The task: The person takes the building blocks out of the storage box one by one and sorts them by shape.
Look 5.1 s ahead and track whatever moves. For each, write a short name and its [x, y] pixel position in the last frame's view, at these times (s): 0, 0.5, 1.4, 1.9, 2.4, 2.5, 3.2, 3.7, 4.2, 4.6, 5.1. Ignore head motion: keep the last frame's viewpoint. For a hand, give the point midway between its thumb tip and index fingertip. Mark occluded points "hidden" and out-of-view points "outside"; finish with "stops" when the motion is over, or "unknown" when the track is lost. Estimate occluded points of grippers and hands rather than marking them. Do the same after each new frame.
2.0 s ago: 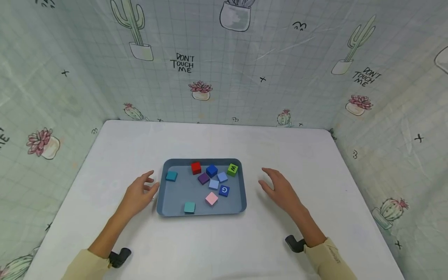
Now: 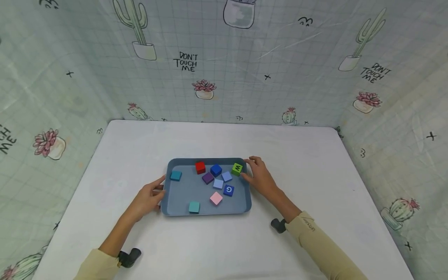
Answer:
green cube with letter W: [237, 169] [237, 169] [237, 169] [235, 170] [235, 171] [235, 171] [245, 163] [254, 164] [254, 167] stops
right hand: [241, 168] [240, 170] [238, 171] [238, 173] [237, 173] [237, 173] [247, 166] [256, 166] [256, 168] stops

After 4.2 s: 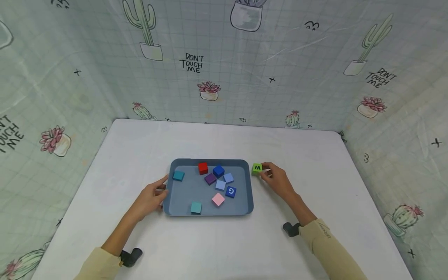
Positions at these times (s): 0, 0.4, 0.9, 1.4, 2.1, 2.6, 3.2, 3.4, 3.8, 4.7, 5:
right hand: [259, 170] [260, 171] [259, 171] [257, 167] [241, 176] [230, 186] [225, 193] [224, 193] [222, 195] [219, 200] [219, 200]

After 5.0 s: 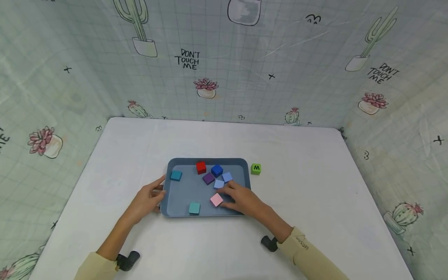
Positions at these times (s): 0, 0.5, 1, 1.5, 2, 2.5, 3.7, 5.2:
pink cube: [216, 200] [218, 198] [235, 179] [255, 165] [267, 162] [267, 168] stops
right hand: [217, 201] [219, 198] [236, 181] [257, 166] [268, 164] [269, 169] [254, 165] [228, 166]

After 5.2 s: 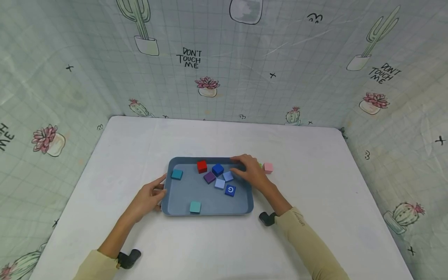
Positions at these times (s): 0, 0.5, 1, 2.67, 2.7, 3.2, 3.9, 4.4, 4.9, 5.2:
plain dark blue block: [218, 170] [218, 170] [218, 170] [219, 171] [219, 171] [220, 170] [223, 167] [226, 165] [230, 165] [233, 164]
right hand: [229, 165] [225, 168] [222, 168] [220, 171] [220, 171] [221, 170] [224, 167] [227, 165] [231, 166] [234, 165]

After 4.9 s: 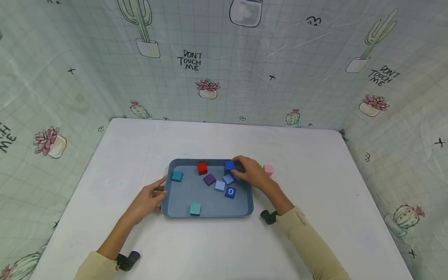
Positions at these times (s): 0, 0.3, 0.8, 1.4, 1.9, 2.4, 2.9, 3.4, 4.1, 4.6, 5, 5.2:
plain dark blue block: [230, 166] [233, 165] [235, 165] [239, 162] [242, 162] [247, 161] [253, 159] [256, 160] [262, 164] [268, 163] [274, 162] [276, 161]
right hand: [231, 167] [234, 166] [236, 166] [240, 164] [244, 163] [248, 162] [254, 160] [258, 161] [264, 165] [270, 165] [276, 163] [278, 163]

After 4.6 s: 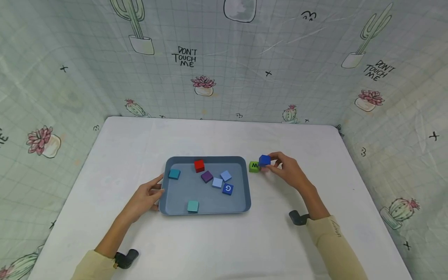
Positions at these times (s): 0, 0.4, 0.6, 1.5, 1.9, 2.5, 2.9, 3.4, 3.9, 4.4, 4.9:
plain dark blue block: [265, 160] [271, 158] [273, 157] [277, 158] [279, 159] [277, 164] stops
right hand: [267, 162] [273, 159] [274, 160] [280, 159] [281, 160] [280, 164] [279, 166] [277, 166] [278, 166] [279, 165] [276, 163]

